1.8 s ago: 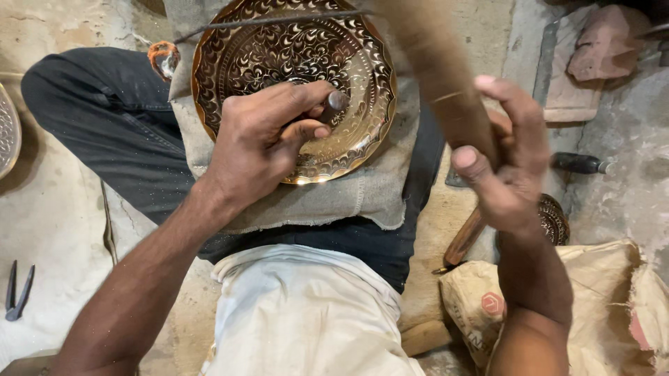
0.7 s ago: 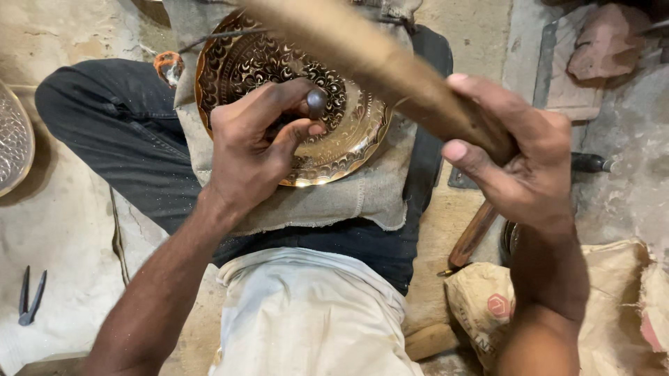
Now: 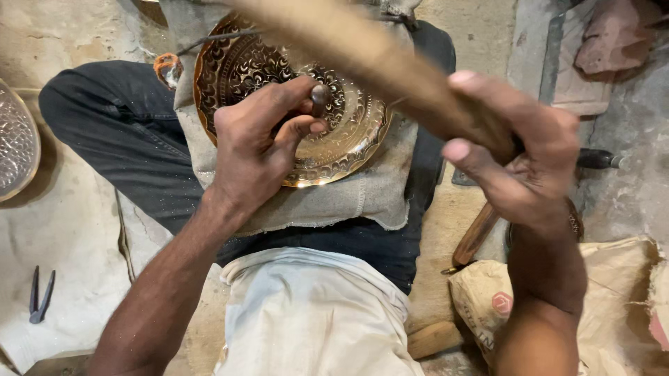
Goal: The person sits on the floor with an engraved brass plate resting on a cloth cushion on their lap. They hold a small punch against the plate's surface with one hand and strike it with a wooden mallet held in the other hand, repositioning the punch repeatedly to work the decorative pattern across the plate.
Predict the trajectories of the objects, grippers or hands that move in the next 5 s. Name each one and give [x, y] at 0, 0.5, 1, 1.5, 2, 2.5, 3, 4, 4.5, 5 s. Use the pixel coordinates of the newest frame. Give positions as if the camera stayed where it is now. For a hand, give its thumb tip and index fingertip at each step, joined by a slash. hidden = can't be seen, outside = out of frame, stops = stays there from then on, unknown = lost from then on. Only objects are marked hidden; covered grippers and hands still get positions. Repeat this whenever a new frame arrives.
wooden mallet stick: [382, 65] [451, 65] [416, 73] [356, 76] [402, 71] [435, 45] [468, 17] [388, 66] [311, 83] [327, 70]
small steel punch: [319, 100] [319, 98] [324, 99] [327, 104] [293, 92] hidden hidden [302, 124] [303, 127] [297, 122]
engraved dark brass plate: [293, 92] [293, 92] [293, 92] [293, 92] [293, 92] [308, 95] [321, 89] [300, 95] stops
left hand: [305, 116]/[313, 92] [314, 111]/[317, 80] [305, 109]/[326, 88] [296, 121]/[330, 81] [305, 109]/[303, 77] outside outside [306, 149]/[296, 108] [294, 146]/[300, 112] [296, 145]/[292, 109]
right hand: [439, 149]/[456, 90] [445, 155]/[450, 105] [452, 146]/[470, 97] [439, 168]/[445, 109] [449, 162]/[472, 104] [393, 109]/[444, 66] [410, 73]/[467, 16] [409, 141]/[441, 84] [396, 160]/[411, 92] [421, 142]/[423, 83]

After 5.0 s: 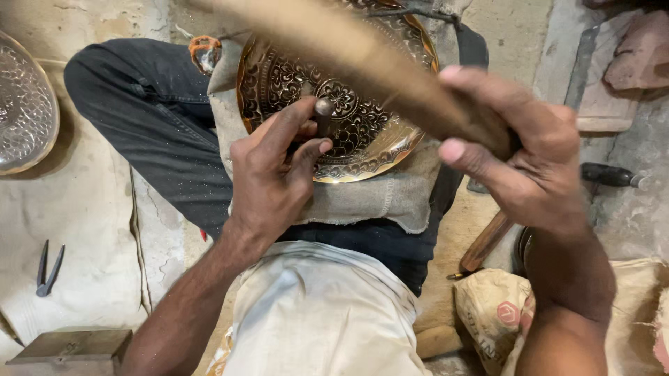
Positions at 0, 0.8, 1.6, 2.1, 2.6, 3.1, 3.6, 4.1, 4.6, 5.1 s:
wooden mallet stick: [361, 65] [348, 94] [442, 71] [402, 68] [415, 68] [343, 88] [381, 79] [431, 84] [363, 96] [385, 87]
left hand: [319, 138]/[320, 102] [318, 142]/[315, 104] [313, 136]/[315, 103] [325, 137]/[327, 96] [322, 136]/[326, 92] [322, 137]/[329, 102] [317, 135]/[331, 103] [309, 132]/[335, 99] [305, 130]/[336, 96] [320, 119]/[332, 94]
right hand: [450, 146]/[459, 86] [435, 167]/[432, 104] [451, 158]/[451, 107] [434, 150]/[465, 94] [436, 155]/[462, 89] [421, 176]/[425, 127] [428, 170]/[450, 112] [447, 165]/[479, 103] [422, 186]/[435, 127] [443, 184]/[463, 132]

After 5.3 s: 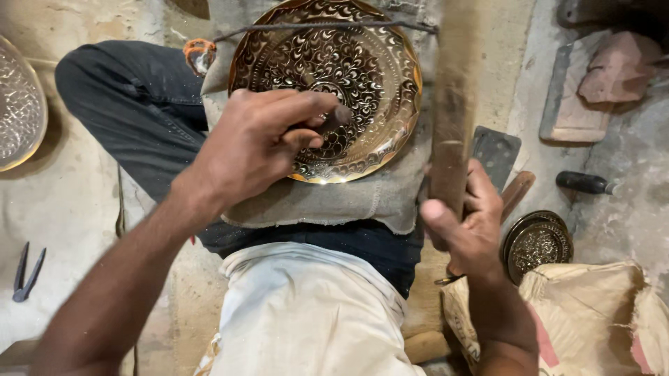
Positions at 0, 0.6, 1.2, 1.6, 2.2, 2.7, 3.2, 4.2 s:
wooden mallet stick: [452, 115] [440, 138] [470, 133] [377, 131] [383, 135] [465, 133] [381, 120] [474, 167]
small steel punch: [334, 119] [340, 118] [342, 120] [336, 123] [335, 122] [347, 121] [341, 123] [353, 117]
left hand: [323, 134]/[336, 106] [319, 135]/[340, 101] [317, 138]/[341, 104] [304, 134]/[341, 105] [305, 131]/[345, 105] [320, 135]/[347, 105] [328, 136]/[348, 107] [332, 129]/[359, 99]
right hand: [429, 201]/[432, 171] [412, 219]/[415, 201] [408, 229]/[409, 216] [386, 236]/[398, 221] [391, 238]/[399, 225] [429, 237]/[421, 207] [404, 230]/[411, 213] [408, 230]/[421, 213]

